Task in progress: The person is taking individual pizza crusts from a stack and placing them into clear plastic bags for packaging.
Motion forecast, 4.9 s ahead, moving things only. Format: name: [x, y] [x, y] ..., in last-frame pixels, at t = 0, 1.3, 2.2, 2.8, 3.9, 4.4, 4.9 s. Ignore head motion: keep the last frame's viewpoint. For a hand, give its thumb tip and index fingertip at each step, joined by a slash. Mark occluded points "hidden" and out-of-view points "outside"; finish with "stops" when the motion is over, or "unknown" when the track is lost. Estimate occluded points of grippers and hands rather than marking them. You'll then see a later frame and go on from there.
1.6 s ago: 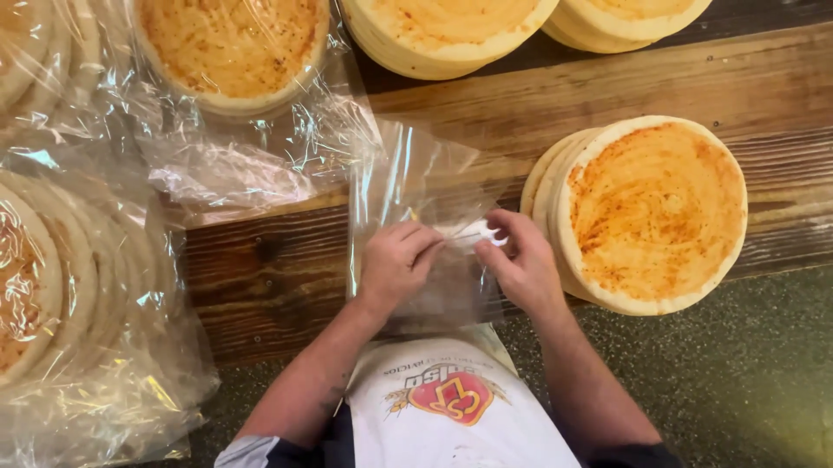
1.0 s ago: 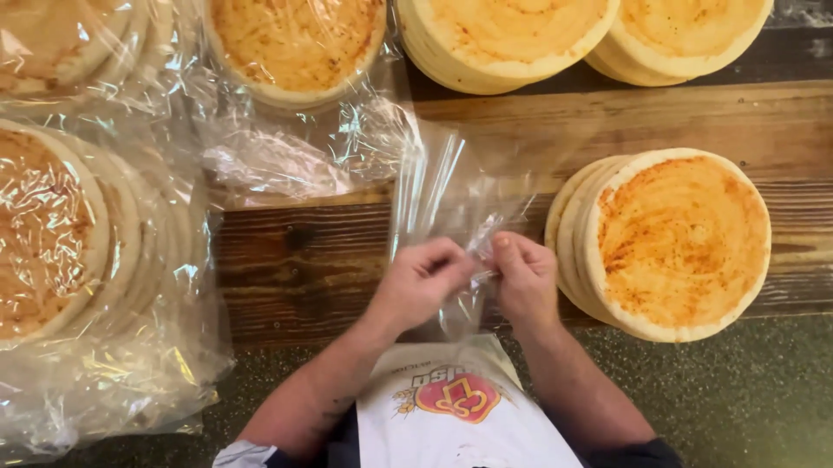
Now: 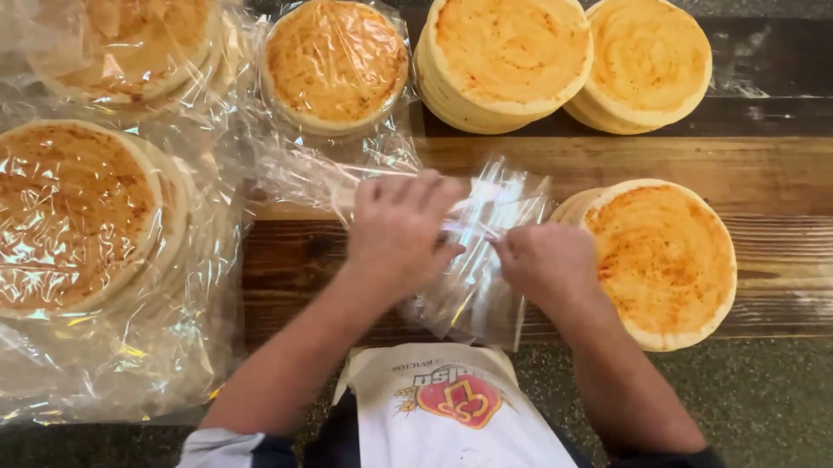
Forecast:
sauced pizza crust: [657, 264] [630, 270] [456, 329] [440, 291] [363, 11] [322, 58] [322, 58]
clear plastic bag: [449, 227] [453, 246] [450, 213] [440, 215] outside [326, 94] [326, 94]
clear plastic bag: hidden hidden hidden hidden hidden [476, 248] [471, 219]
left hand: [449, 239]/[449, 189] [411, 238]/[406, 233] [411, 221]/[415, 217] [355, 250]/[349, 248] outside [280, 187]/[265, 155] [452, 262]/[452, 245]
right hand: [497, 243]/[517, 255] [674, 268]/[727, 272] [537, 324]/[549, 303] [500, 241]/[509, 234] unknown

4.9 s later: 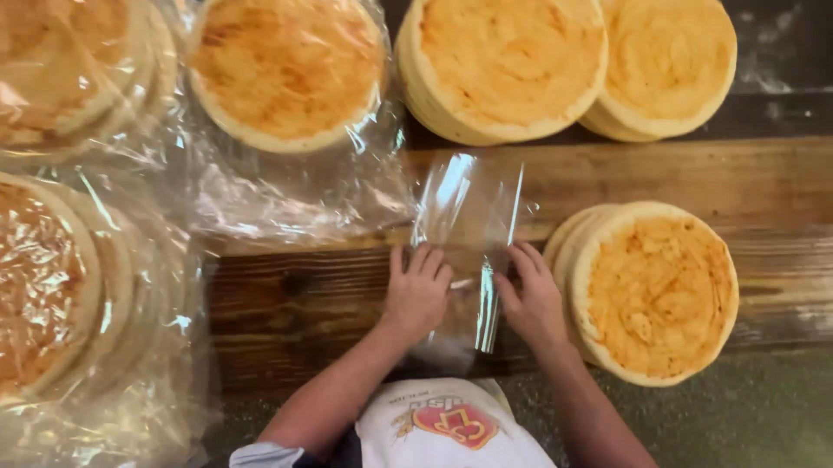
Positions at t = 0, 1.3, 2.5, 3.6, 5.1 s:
clear plastic bag: [466, 247] [478, 262] [490, 268] [519, 290] [458, 279]
left hand: [446, 291]/[446, 274] [473, 301]/[460, 287] [514, 305]/[512, 303] [576, 345]/[571, 330] [539, 336]/[513, 319]
right hand: [494, 276]/[505, 247] [509, 307]/[532, 279] [547, 295]/[552, 323] [574, 316]/[577, 327] [539, 289]/[542, 315]

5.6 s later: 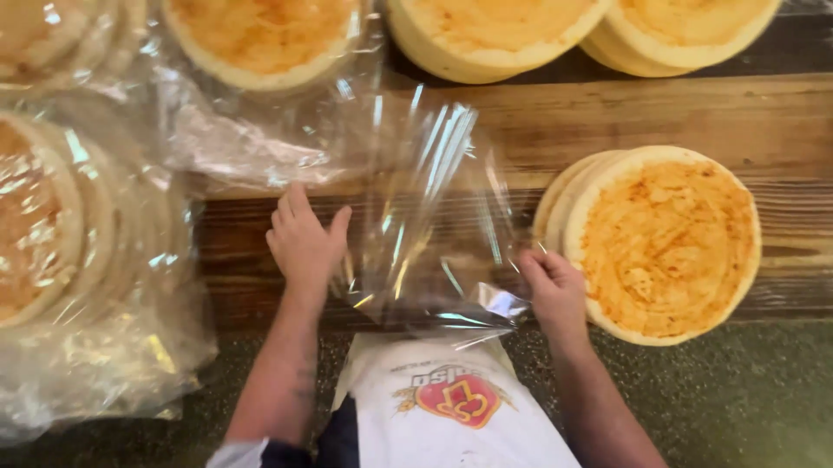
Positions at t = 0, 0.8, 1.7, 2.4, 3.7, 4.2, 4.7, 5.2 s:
clear plastic bag: [429, 227] [427, 219] [494, 208] [535, 230] [425, 224] [417, 173] [455, 154] [474, 202]
left hand: [356, 217]/[318, 192] [335, 229]/[334, 230] [285, 191]/[282, 201] [386, 240]/[387, 241] [463, 237]/[462, 220] [304, 162]/[297, 145] [376, 198]/[379, 191] [434, 251]/[438, 256]
right hand: [521, 255]/[516, 262] [561, 251]/[558, 245] [606, 222]/[597, 219] [701, 243]/[696, 242] [479, 204]/[489, 210] [522, 203]/[537, 203] [568, 212]/[558, 201] [692, 201]/[751, 175]

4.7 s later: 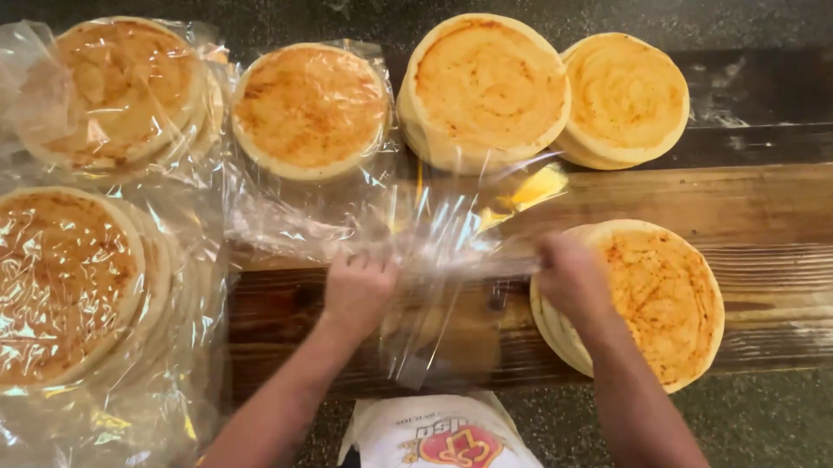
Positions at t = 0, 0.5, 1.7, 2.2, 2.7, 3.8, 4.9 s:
sauced pizza crust: [644, 304] [637, 308] [432, 340] [431, 336] [448, 300] [309, 123] [309, 123]
clear plastic bag: [456, 227] [477, 268] [444, 233] [442, 268] [453, 343] [309, 160] [309, 160]
clear plastic bag: hidden hidden hidden hidden hidden [431, 288] [412, 281]
left hand: [394, 260]/[397, 255] [440, 313]/[444, 318] [383, 271]/[384, 267] [351, 342]/[345, 342] [241, 353]/[267, 332] [412, 307]/[402, 272] [320, 281]/[320, 293]
right hand: [553, 269]/[544, 260] [653, 262]/[695, 240] [495, 279]/[499, 279] [516, 350]/[516, 352] [705, 305]/[713, 321] [469, 292]/[493, 257] [490, 285]/[494, 257]

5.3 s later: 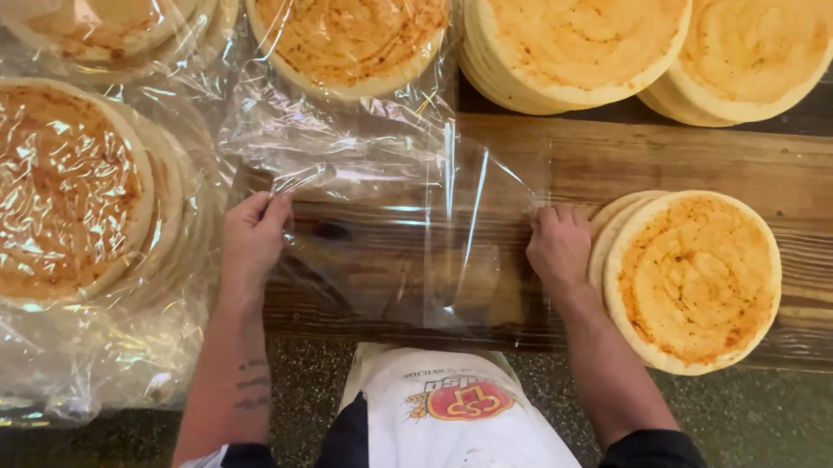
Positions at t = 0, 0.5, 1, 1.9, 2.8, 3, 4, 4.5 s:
sauced pizza crust: [692, 281] [692, 281] [692, 281] [692, 281] [692, 281] [692, 281] [725, 330] [463, 279]
clear plastic bag: [410, 241] [398, 230] [433, 241] [461, 259] [516, 229] [501, 208] [484, 203] [489, 171]
left hand: [284, 194]/[289, 216] [256, 193]/[266, 215] [364, 219]/[350, 206] [422, 199]/[422, 203] [320, 229]/[356, 229] [451, 264]/[457, 253] [473, 175]/[465, 179] [459, 201]/[454, 203]
right hand: [534, 220]/[543, 219] [544, 231]/[547, 234] [518, 240]/[529, 257] [534, 293]/[531, 313] [667, 308]/[672, 294] [544, 267]/[558, 252] [816, 383]/[813, 342] [527, 300]/[546, 285]

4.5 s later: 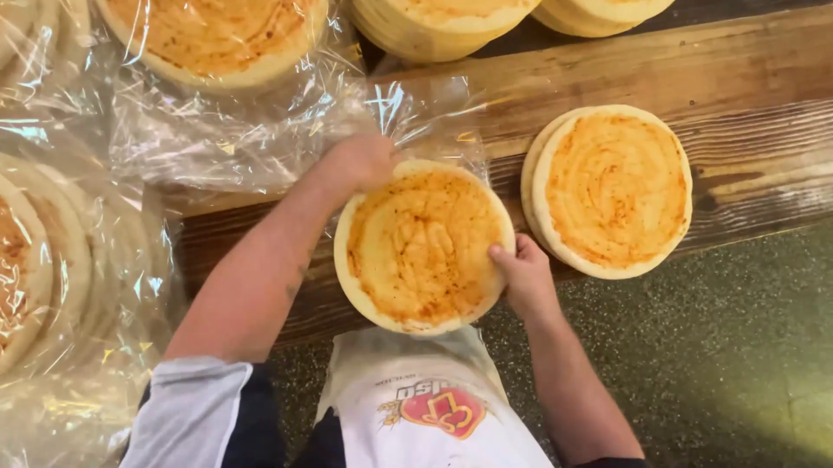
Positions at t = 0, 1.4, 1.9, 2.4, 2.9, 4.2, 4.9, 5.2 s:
sauced pizza crust: [424, 247] outside [223, 1] stops
clear plastic bag: [423, 137] outside [243, 61] stops
clear plastic bag: hidden [341, 289] [432, 217] [451, 199] [477, 215] [493, 221] [523, 210] [523, 202]

